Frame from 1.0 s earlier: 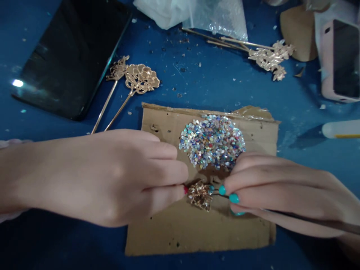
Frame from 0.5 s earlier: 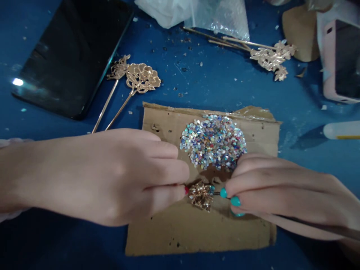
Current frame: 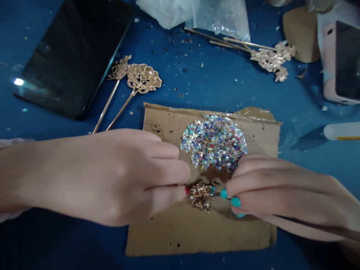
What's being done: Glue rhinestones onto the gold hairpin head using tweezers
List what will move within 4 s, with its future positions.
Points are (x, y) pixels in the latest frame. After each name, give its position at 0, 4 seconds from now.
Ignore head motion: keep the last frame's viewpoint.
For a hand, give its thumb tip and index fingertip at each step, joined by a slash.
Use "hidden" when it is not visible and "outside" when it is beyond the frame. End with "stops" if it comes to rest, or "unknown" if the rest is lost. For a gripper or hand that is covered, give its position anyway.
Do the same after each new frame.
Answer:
metal tweezers: (278, 215) (289, 154)
gold hairpin with rhinestone-decorated head: (201, 196) (199, 221)
left hand: (175, 199)/(174, 187) (170, 253)/(180, 221)
right hand: (246, 213)/(236, 210) (249, 156)/(244, 147)

